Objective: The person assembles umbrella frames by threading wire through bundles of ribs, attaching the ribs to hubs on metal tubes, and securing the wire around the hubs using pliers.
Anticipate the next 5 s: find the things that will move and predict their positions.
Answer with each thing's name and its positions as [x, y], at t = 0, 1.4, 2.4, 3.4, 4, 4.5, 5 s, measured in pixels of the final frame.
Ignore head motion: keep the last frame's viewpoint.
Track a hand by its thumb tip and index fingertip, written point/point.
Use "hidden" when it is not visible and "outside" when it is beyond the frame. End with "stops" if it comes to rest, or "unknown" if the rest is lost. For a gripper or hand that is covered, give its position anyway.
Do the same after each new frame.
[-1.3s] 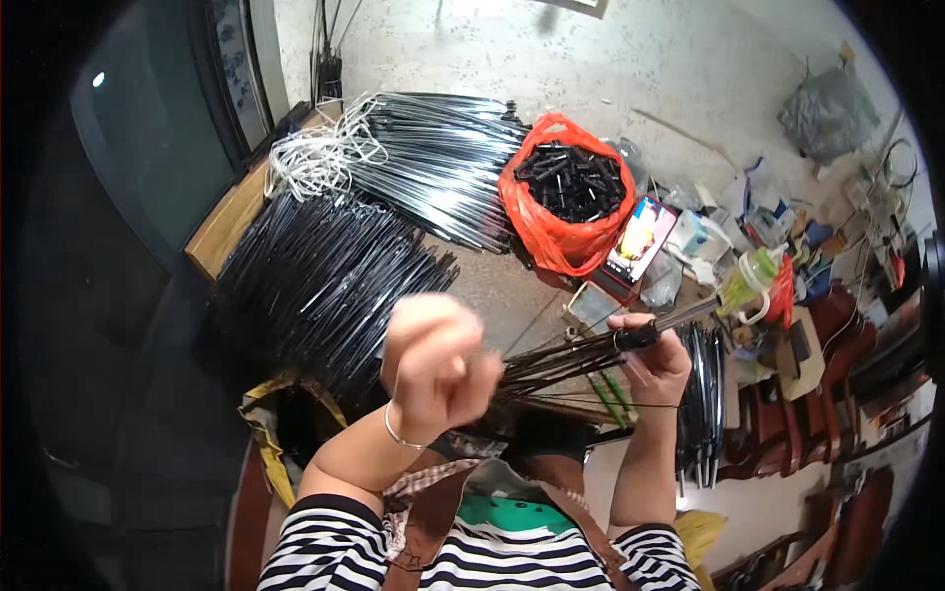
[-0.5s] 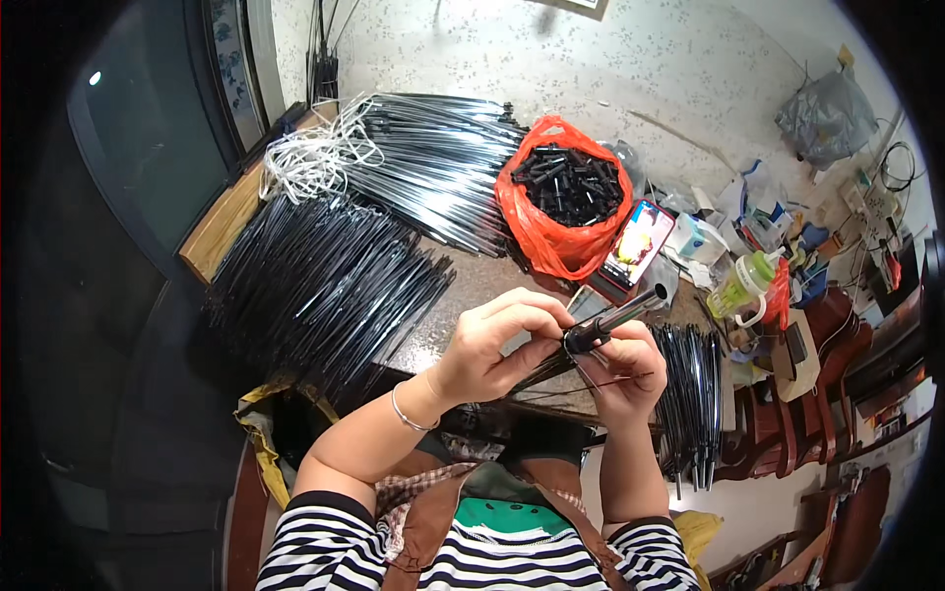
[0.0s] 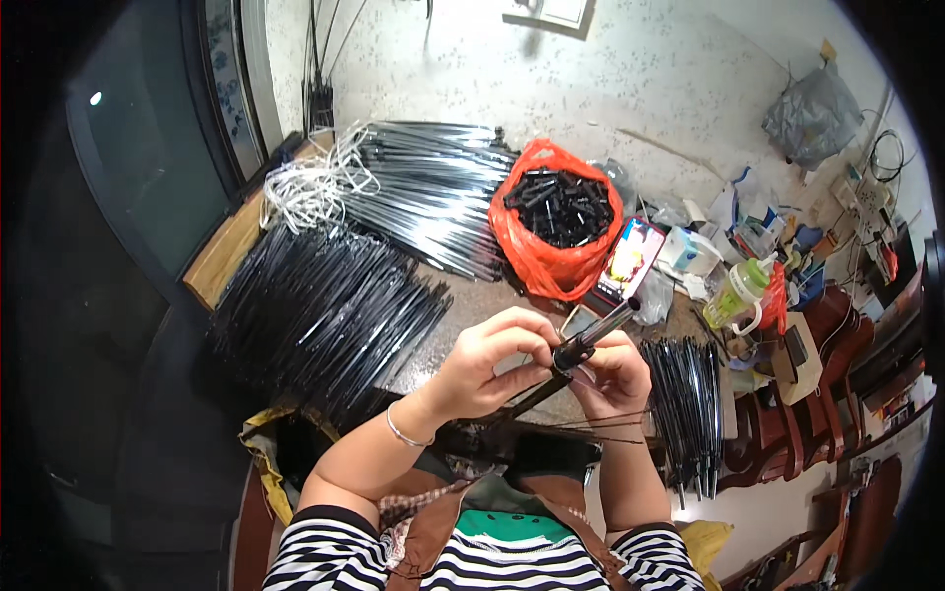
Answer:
umbrella frame with metal tube, hub and wired ribs: [561, 366] [579, 329] [571, 363] [477, 344] [437, 400] [461, 372] [461, 361]
green-handled pliers: [615, 404] [615, 404] [615, 404] [556, 394] [546, 458] [535, 446] [526, 418]
left hand: [554, 385]/[556, 374] [600, 368]/[595, 334] [609, 364]/[608, 307] [552, 429]/[522, 301] [507, 453]/[495, 425] [515, 469]/[521, 385] [535, 435]/[521, 366]
right hand: [570, 389]/[593, 370] [611, 371]/[614, 361] [622, 406]/[632, 395] [620, 463]/[621, 445] [552, 531]/[539, 518] [544, 526]/[521, 508] [542, 480]/[519, 453]

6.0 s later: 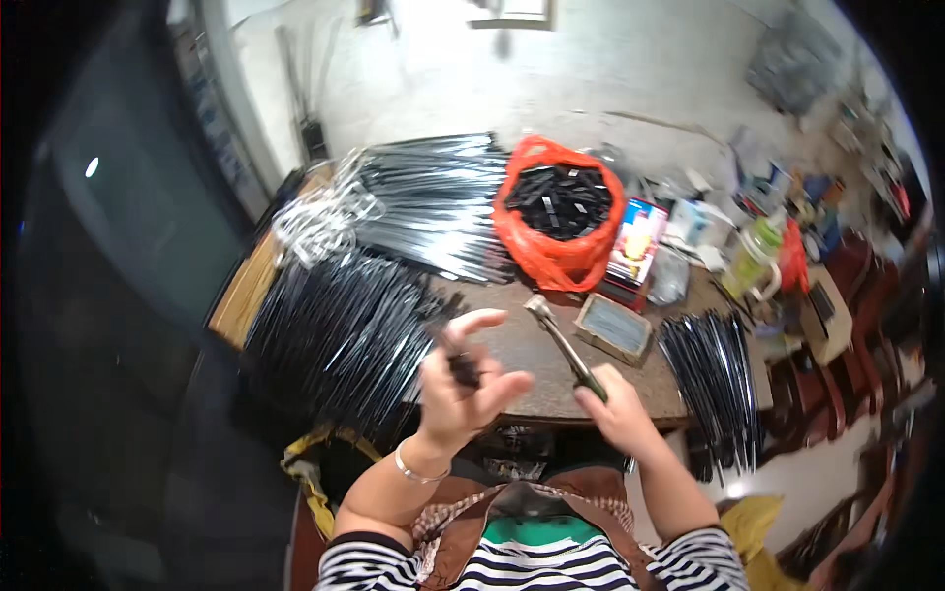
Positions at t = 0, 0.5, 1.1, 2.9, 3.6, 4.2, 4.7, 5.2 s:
umbrella frame with metal tube, hub and wired ribs: [462, 366] [656, 366] [757, 289] hidden hidden hidden hidden hidden
green-handled pliers: [569, 352] [594, 347] [588, 371] [588, 371] [570, 376] [614, 387] stops
small bundle of black umbrella ribs: hidden hidden hidden [402, 371] [439, 426] [510, 427] [540, 343] [547, 356]
left hand: [536, 387]/[511, 335] [687, 387]/[656, 347] [607, 401]/[599, 378] [455, 387]/[437, 367] [456, 438]/[442, 416] [530, 436]/[529, 400] [459, 410]/[445, 381] [543, 381]/[543, 347]
right hand: [586, 409]/[594, 401] [647, 382]/[663, 367] [752, 315]/[766, 289] outside [562, 415]/[558, 402] [513, 464]/[537, 393] [558, 317]/[551, 328] [518, 359]/[529, 325]

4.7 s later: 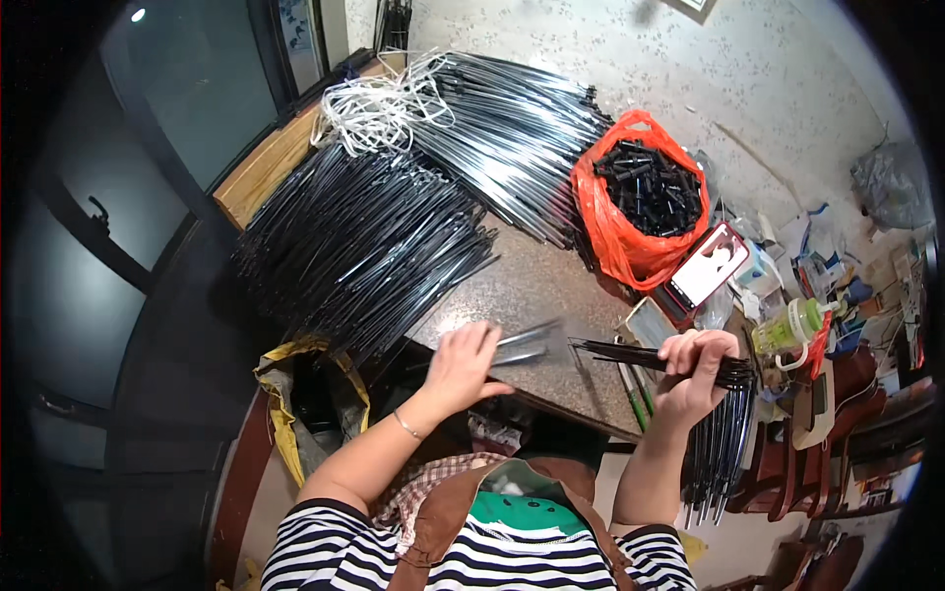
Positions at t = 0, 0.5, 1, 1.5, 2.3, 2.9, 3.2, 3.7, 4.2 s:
small bundle of black umbrella ribs: [664, 359] [687, 387] [671, 396] [601, 371] [636, 397] [523, 139] [590, 301] [603, 320] [590, 310]
left hand: [508, 386]/[507, 347] [654, 404]/[671, 367] [578, 463]/[572, 457] [576, 518]/[568, 514] [681, 354]/[683, 354] [580, 148]/[600, 142] [632, 299]/[635, 283] [636, 307]/[646, 305] [630, 303]/[640, 306]
right hand: [733, 358]/[711, 362] [679, 390]/[704, 354] [773, 344]/[770, 338] [593, 452]/[571, 475] [611, 527]/[587, 540] [642, 480]/[624, 490] [657, 464]/[645, 466] [570, 481]/[571, 477] [569, 470]/[559, 466]

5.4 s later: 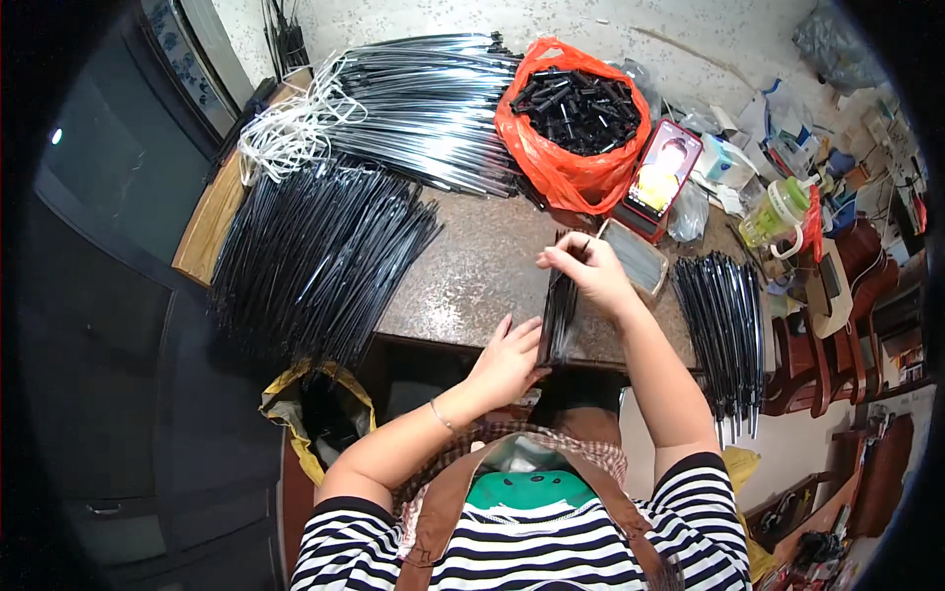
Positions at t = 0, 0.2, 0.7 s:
small bundle of black umbrella ribs: [560, 307] [570, 293] [536, 301]
left hand: [559, 378]/[556, 357] [562, 371]/[558, 347] [555, 327]/[568, 317]
right hand: [560, 264]/[559, 268] [594, 246]/[590, 256] [568, 314]/[573, 277]

